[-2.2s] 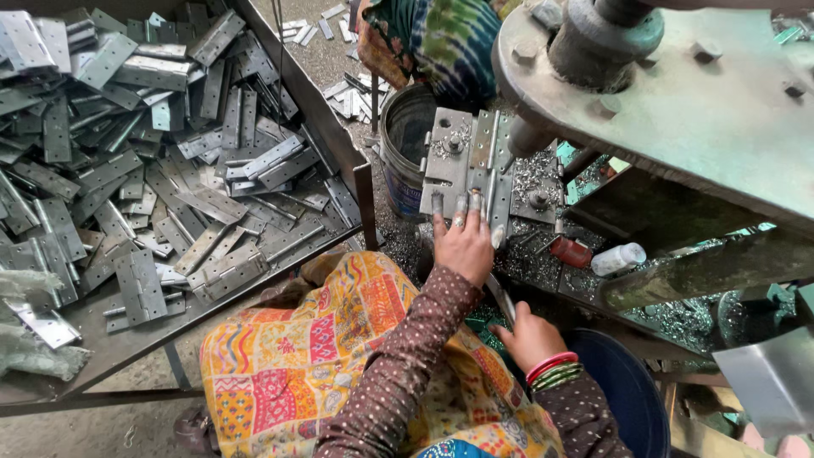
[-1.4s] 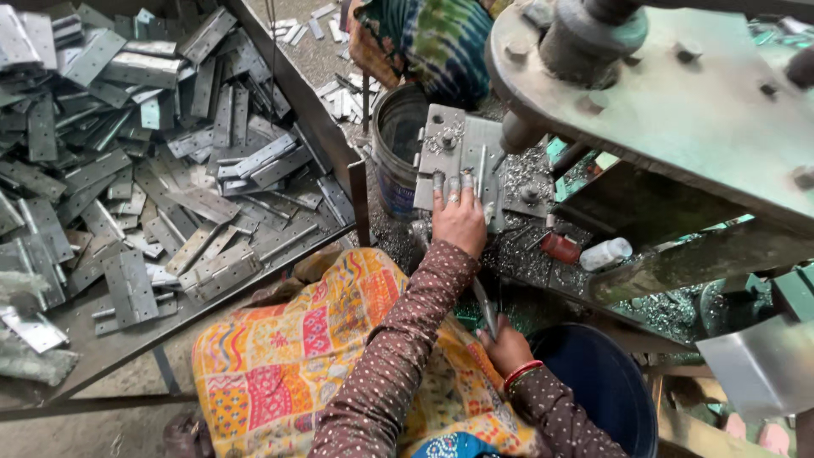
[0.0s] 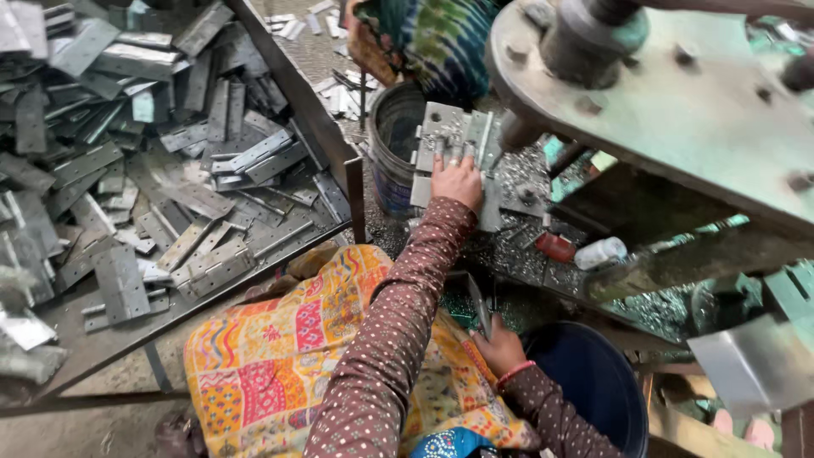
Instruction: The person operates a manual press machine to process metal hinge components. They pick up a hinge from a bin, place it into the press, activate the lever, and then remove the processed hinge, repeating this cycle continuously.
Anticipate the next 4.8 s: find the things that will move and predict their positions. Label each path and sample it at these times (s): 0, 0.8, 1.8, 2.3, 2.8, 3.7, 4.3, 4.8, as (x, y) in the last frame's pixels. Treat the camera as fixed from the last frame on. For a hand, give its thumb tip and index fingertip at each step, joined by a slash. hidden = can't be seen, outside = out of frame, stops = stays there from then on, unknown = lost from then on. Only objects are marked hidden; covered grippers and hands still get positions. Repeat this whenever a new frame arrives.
metal press lever: (480, 307) (486, 301) (487, 298) (472, 318) (474, 320) (472, 311) (474, 318) (505, 297)
steel hinge: (483, 140) (475, 181) (459, 180) (474, 198) (473, 184) (476, 164) (481, 154) (475, 150)
left hand: (474, 180)/(471, 182) (470, 227)/(466, 218) (461, 206)/(440, 189) (468, 233)/(466, 221) (469, 213)/(467, 208) (472, 201)/(469, 202) (479, 195)/(476, 194) (264, 253)/(248, 238)
right hand: (469, 335)/(485, 332) (492, 317)/(507, 305) (489, 315)/(499, 302) (466, 337)/(480, 326) (468, 334)/(485, 330) (471, 335)/(490, 328) (465, 342)/(482, 332) (493, 330)/(510, 329)

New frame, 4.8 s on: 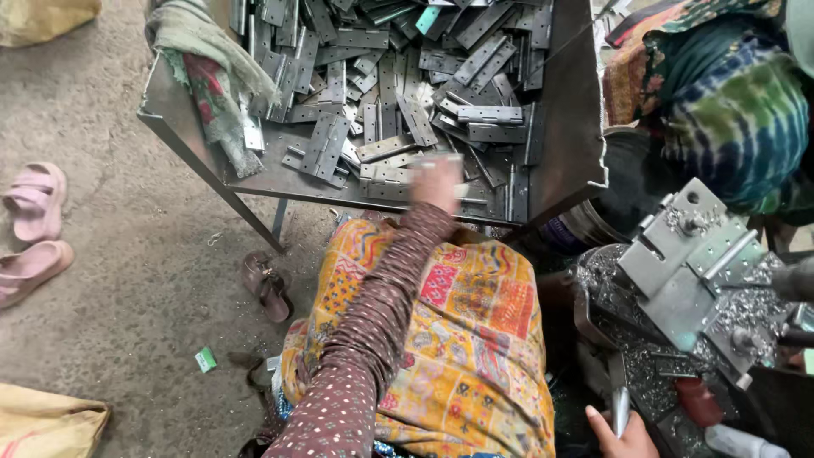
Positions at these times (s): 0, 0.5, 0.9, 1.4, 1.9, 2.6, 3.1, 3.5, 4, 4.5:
metal press lever: (619, 397) (620, 389) (609, 383) (606, 390) (589, 391) (568, 387) (584, 381) (564, 386) (564, 386) (623, 402)
steel hinge: (397, 183) (397, 183) (405, 184) (649, 285) (704, 307) (713, 286) (733, 263) (723, 274) (738, 259) (700, 342)
left hand: (450, 193)/(447, 171) (373, 176)/(364, 157) (373, 182)/(375, 168) (601, 314)/(609, 309) (667, 326)/(668, 314) (668, 311)/(667, 301) (683, 299)/(680, 288) (679, 305)/(678, 294) (695, 282)/(689, 276) (661, 372)/(674, 353)
right hand: (584, 413)/(598, 426) (591, 399)/(603, 408) (584, 393)/(592, 405) (581, 403)/(600, 417) (557, 401)/(576, 413) (544, 398)/(565, 405) (555, 400)/(575, 406) (547, 398)/(566, 406) (548, 393)/(566, 401) (626, 415)/(654, 417)

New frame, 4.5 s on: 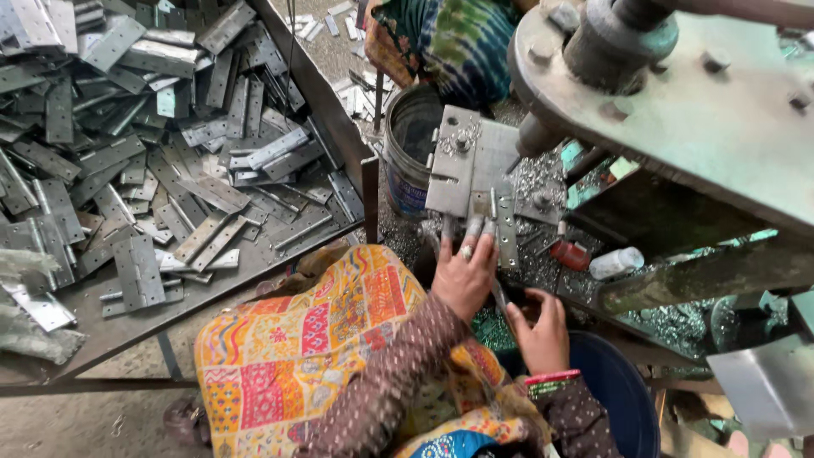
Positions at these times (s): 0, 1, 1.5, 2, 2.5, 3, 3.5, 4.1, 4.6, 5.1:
metal press lever: (501, 299) (493, 297) (492, 304) (491, 310) (497, 303) (495, 302) (495, 303) (484, 297) (512, 286) (507, 286)
steel hinge: (493, 224) (490, 203) (489, 194) (490, 191) (490, 177) (493, 168) (493, 150) (491, 132) stops
left hand: (491, 262)/(491, 242) (489, 235)/(481, 215) (482, 217)/(478, 205) (479, 222)/(475, 212) (482, 206)/(478, 198) (485, 204)/(483, 195) (482, 202)/(479, 198) (481, 185)/(477, 185) (309, 207)/(299, 197) (229, 233)/(227, 232)
right hand: (507, 307)/(527, 292) (501, 313)/(515, 299) (482, 328)/(505, 313) (479, 335)/(502, 324) (485, 329)/(509, 323) (484, 334)/(504, 327) (483, 337)/(505, 335) (480, 320)/(495, 314) (502, 313)/(518, 314) (494, 308)/(507, 307)

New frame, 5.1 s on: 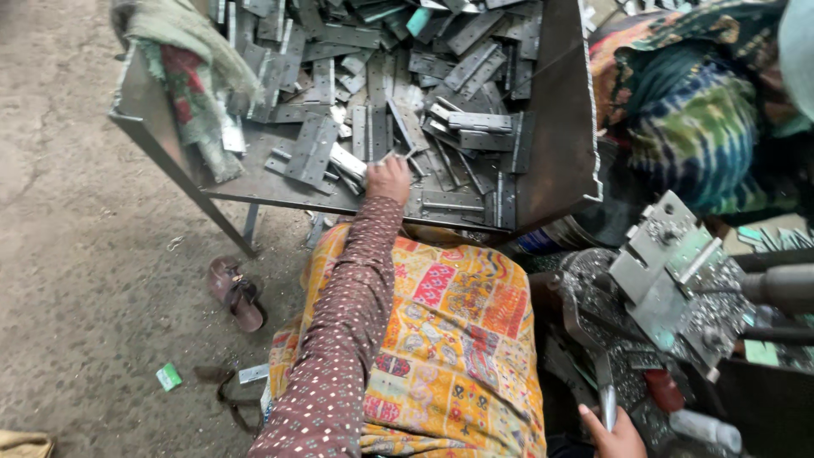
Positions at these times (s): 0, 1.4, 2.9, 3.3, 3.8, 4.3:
metal press lever: (607, 393) (566, 392) (566, 396) (580, 392) (565, 387) (617, 399)
steel hinge: (389, 160) (706, 319) (719, 291) (739, 265) (735, 272) (703, 357)
left hand: (400, 166)/(399, 164) (674, 338)/(675, 318) (675, 318)/(674, 308) (687, 298)/(679, 292) (686, 296)/(679, 289) (667, 376)/(680, 363)
right hand: (582, 402)/(590, 410) (551, 406)/(563, 411) (542, 410)/(558, 416) (555, 405)/(570, 412) (542, 402)/(557, 406) (618, 417)/(633, 418)

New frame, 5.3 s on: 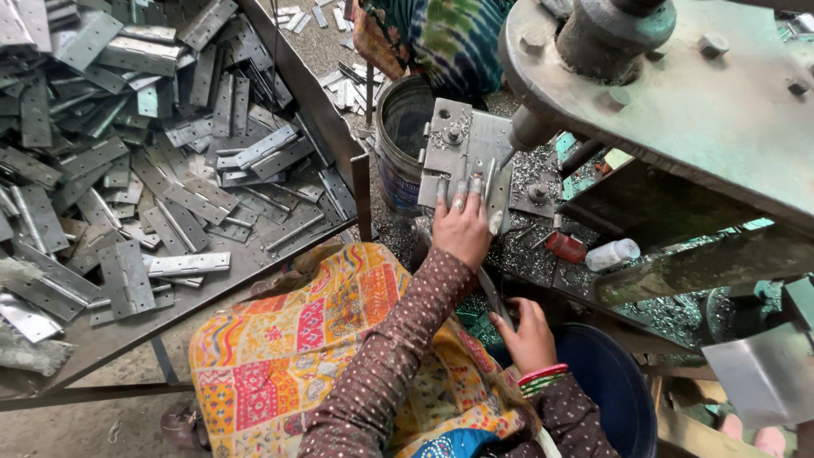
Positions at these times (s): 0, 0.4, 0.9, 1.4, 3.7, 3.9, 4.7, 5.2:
metal press lever: (496, 299) (487, 314) (488, 312) (489, 310) (496, 272) (501, 288) (492, 294) (486, 306)
steel hinge: (488, 188) (485, 196) (485, 180) (487, 167) (488, 135) stops
steel hinge: (202, 200) (202, 200) (202, 200) (202, 200) (188, 189) (186, 223) (472, 208) (477, 192)
left hand: (480, 217)/(478, 197) (486, 224)/(475, 209) (474, 212)/(472, 202) (478, 203)/(476, 201) (196, 208)/(166, 180) (205, 235)/(210, 217) (476, 232)/(481, 203) (470, 222)/(468, 208)
right hand: (494, 318)/(511, 305) (481, 335)/(500, 324) (481, 337)/(502, 326) (484, 330)/(498, 330) (469, 299)/(485, 300) (465, 286)/(481, 286) (487, 313)/(506, 307) (478, 327)/(497, 317)

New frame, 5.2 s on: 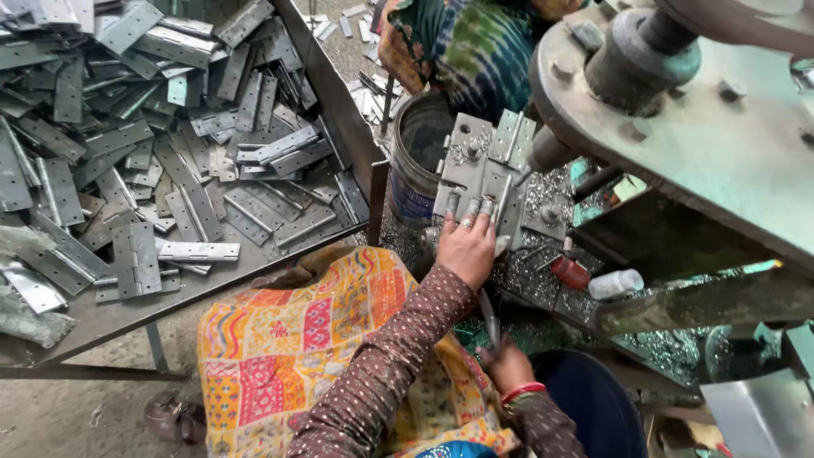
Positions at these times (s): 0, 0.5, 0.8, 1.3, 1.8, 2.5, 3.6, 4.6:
steel hinge: (501, 204) (504, 189) (504, 169) (511, 150) (509, 156) (517, 241) (504, 202) (506, 169)
left hand: (487, 233)/(486, 218) (491, 220)/(490, 207) (496, 203)/(495, 192) (497, 181)/(494, 174) (494, 186)/(491, 181) (505, 244)/(505, 233) (496, 227)/(490, 211) (492, 207)/(489, 201)

